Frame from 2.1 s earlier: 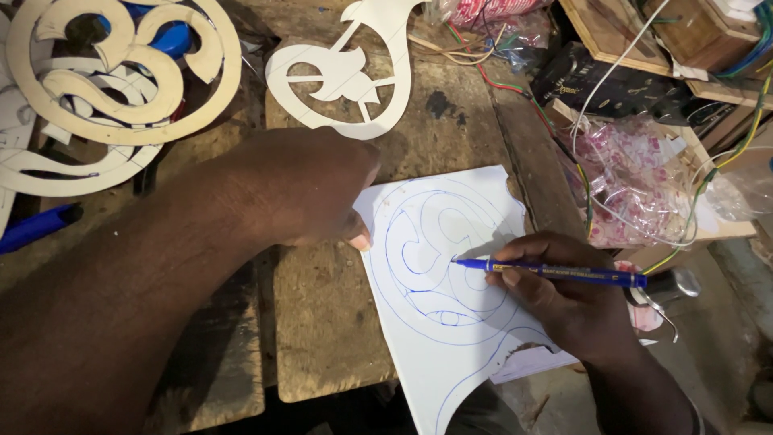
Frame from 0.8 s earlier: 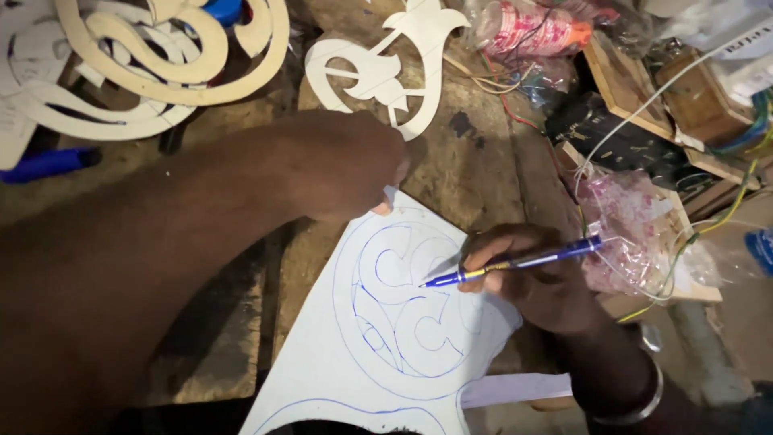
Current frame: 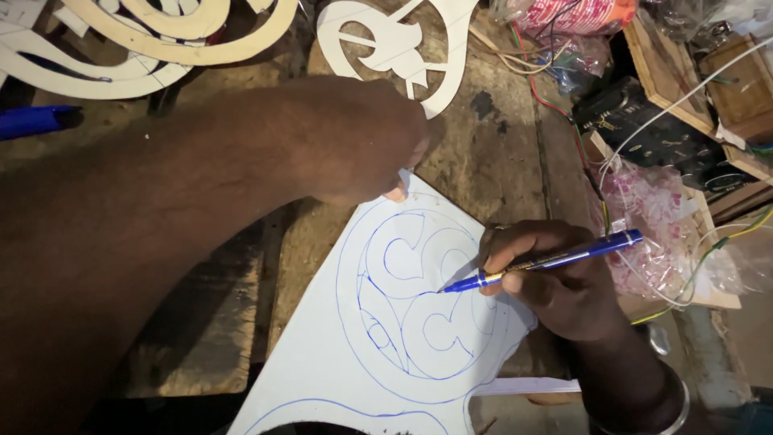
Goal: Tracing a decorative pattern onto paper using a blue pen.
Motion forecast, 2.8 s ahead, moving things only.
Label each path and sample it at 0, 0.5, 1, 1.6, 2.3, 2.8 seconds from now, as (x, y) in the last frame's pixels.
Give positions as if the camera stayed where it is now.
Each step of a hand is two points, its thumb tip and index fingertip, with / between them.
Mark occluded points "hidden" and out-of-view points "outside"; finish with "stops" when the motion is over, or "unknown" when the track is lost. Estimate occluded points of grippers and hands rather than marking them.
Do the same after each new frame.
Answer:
left hand: (396, 191)/(387, 161) (397, 196)/(383, 159) (399, 198)/(370, 166) (399, 202)/(362, 170) stops
right hand: (503, 282)/(494, 274) (503, 281)/(494, 271) (497, 276)/(489, 267) (496, 271)/(487, 260) (494, 265)/(485, 253) (494, 263)/(485, 252)

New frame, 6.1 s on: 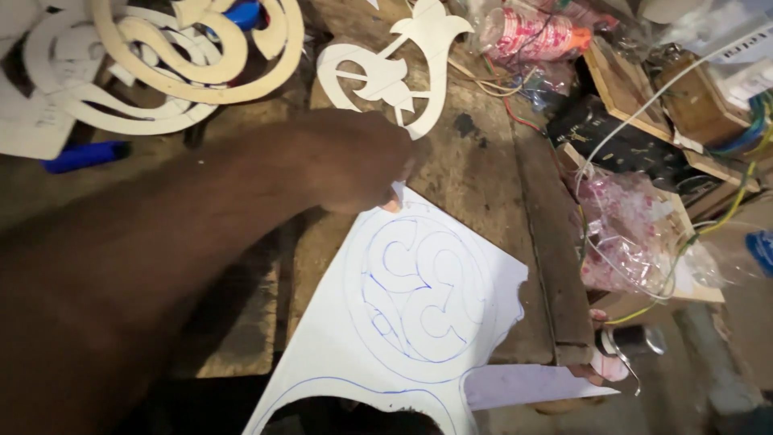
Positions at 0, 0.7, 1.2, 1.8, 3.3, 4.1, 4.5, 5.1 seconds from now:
blue pen: hidden (598, 292) (537, 311) (594, 318) (541, 299) (537, 297) stops
white sheet with traced pattern: (401, 307) (402, 308) (403, 310) (420, 286) (435, 278) stops
left hand: (394, 209)/(391, 176) (395, 213)/(386, 189) (391, 209)/(394, 176) (399, 221)/(384, 183) (414, 223)/(372, 196) stops

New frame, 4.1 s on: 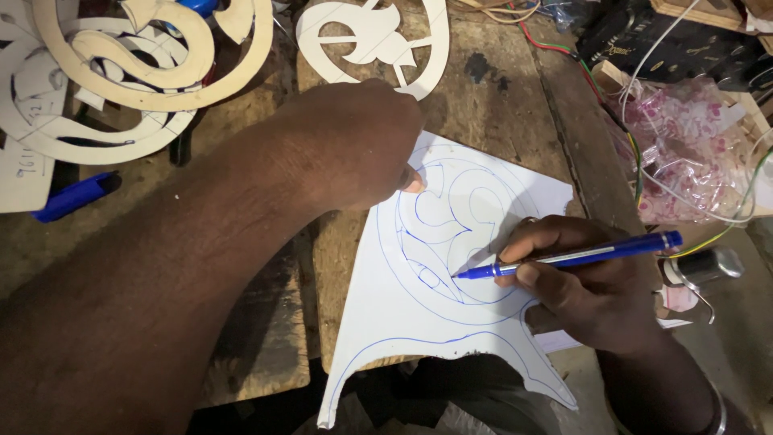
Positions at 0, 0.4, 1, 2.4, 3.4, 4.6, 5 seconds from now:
blue pen: (569, 257) (565, 255) (565, 252) (570, 248) (567, 253) (564, 258) (586, 248)
right hand: (526, 271)/(509, 262) (521, 267)/(507, 260) (517, 259)/(508, 251) (525, 249)/(519, 234) (522, 249)/(517, 236) (519, 264)/(504, 262) (553, 254)/(536, 245)

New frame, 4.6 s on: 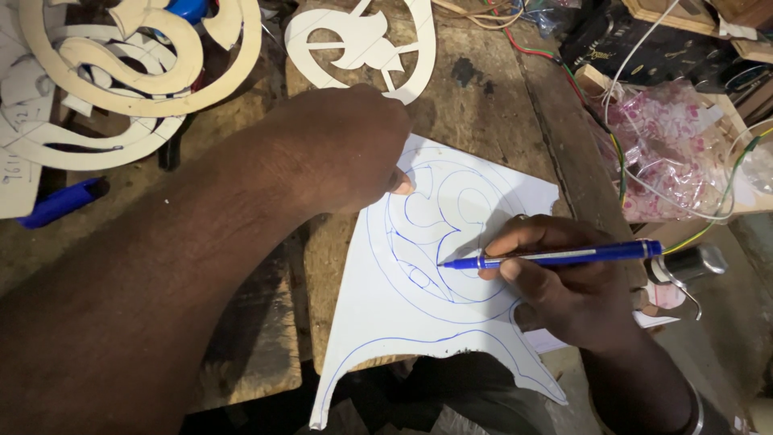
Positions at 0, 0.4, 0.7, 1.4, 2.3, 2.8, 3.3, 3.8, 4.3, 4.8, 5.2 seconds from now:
blue pen: (551, 256) (572, 246) (630, 250) (586, 255) (605, 242) (545, 202) (546, 210) (545, 208) (542, 208) stops
white sheet with traced pattern: (437, 254) (438, 256) (440, 259) (434, 256) (416, 249) (414, 258) stops
left hand: (406, 197)/(359, 168) (407, 196)/(364, 168) (405, 198)/(362, 171) (404, 192)/(410, 122) (418, 187)/(415, 128) (411, 193)/(391, 144) (403, 197)/(387, 144) (419, 192)/(379, 148) stops
right hand: (507, 263)/(493, 262) (540, 252)/(524, 244) (594, 241)/(585, 221) (552, 260)/(558, 214) (544, 282)/(563, 197) (514, 233)/(506, 217) (510, 244)/(504, 228) (511, 244)/(504, 229) (509, 242)/(501, 230) stops

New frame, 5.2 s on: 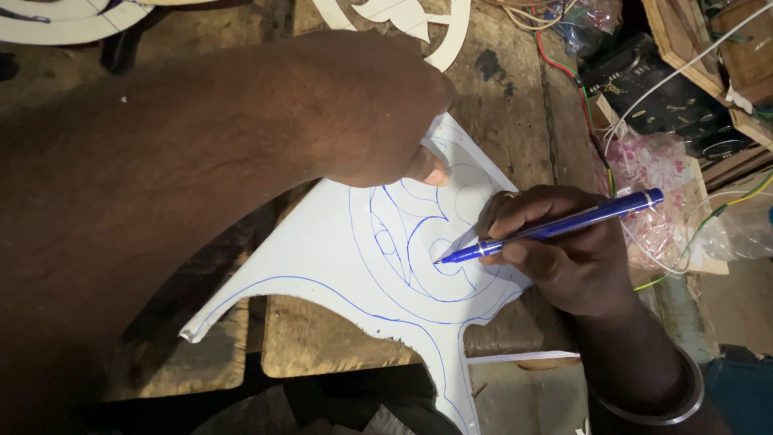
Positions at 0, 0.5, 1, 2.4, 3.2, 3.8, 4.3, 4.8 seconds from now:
blue pen: (551, 227) (550, 224) (553, 221) (563, 221) (568, 222) (574, 225) (579, 226) (581, 228)
left hand: (434, 183)/(403, 119) (434, 181)/(407, 109) (436, 182)/(406, 114) (436, 182)/(414, 109) (436, 186)/(416, 109) (431, 182)/(415, 108) (431, 182)/(414, 108) (436, 184)/(428, 103)
right hand: (509, 251)/(501, 235) (507, 245)/(501, 230) (509, 238)/(503, 221) (512, 235)/(512, 220) (515, 237)/(516, 224) (520, 239)/(521, 230) (526, 243)/(527, 235) (530, 245)/(529, 237)

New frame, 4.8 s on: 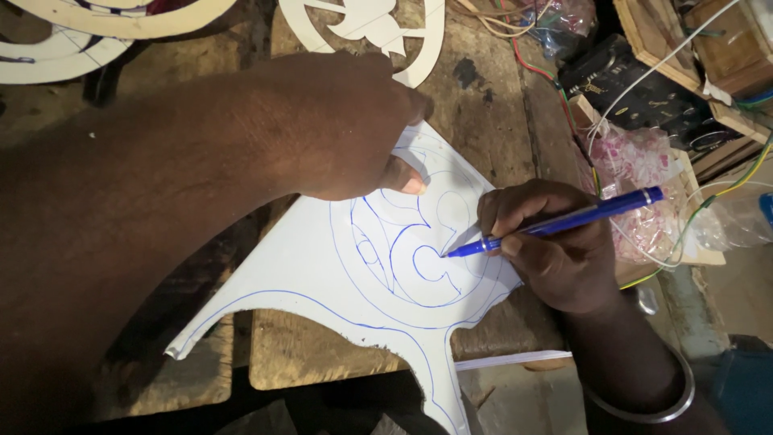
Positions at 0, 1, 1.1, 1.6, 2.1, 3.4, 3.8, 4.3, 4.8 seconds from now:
blue pen: (554, 224) (553, 253) (553, 253) (553, 252) (554, 249) (555, 244) (560, 242) (561, 242) (556, 224)
right hand: (508, 243)/(507, 236) (509, 258)/(508, 244) (509, 258)/(507, 244) (511, 255)/(510, 241) (510, 252)/(509, 239) (513, 244)/(511, 231) (516, 241)/(512, 230) (515, 238)/(514, 229) (522, 223)/(517, 212)

